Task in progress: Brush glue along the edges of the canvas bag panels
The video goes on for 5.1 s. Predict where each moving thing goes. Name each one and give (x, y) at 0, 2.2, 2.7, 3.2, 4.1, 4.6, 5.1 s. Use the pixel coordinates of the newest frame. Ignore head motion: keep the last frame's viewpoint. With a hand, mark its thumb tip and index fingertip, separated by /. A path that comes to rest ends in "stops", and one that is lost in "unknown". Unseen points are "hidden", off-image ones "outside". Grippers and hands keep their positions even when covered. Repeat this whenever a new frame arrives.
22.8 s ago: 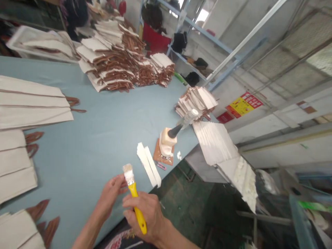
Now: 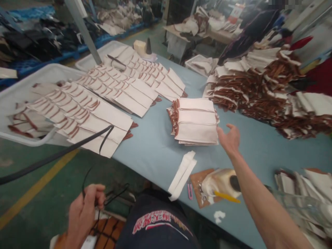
yellow-handled glue brush: (222, 195) (222, 195) (222, 195) (223, 185) (222, 192) (222, 194) (222, 195)
stack of brown-trimmed canvas panels: (195, 122) (195, 122) (195, 122) (195, 122) hidden hidden (222, 120)
black tie strap: (57, 156) (122, 115) (122, 115) (122, 115) hidden hidden hidden
right hand: (218, 127)/(225, 125) (193, 191)/(188, 193) (234, 198)/(236, 202) (216, 182)/(218, 187) (222, 187)/(213, 191) (220, 188)/(212, 191) (218, 188)/(211, 191)

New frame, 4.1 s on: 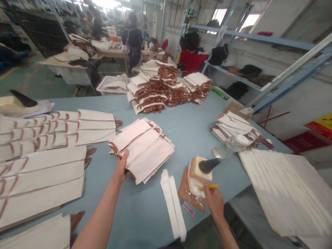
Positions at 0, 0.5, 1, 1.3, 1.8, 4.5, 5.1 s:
yellow-handled glue brush: (209, 187) (206, 185) (208, 183) (209, 184) (208, 186) (225, 223) (227, 214)
right hand: (205, 183)/(204, 190) (205, 186)/(203, 191) (204, 186)/(203, 191) (207, 185)/(205, 191) (205, 186)/(203, 191) (213, 218)/(204, 209) (221, 206)/(214, 199)

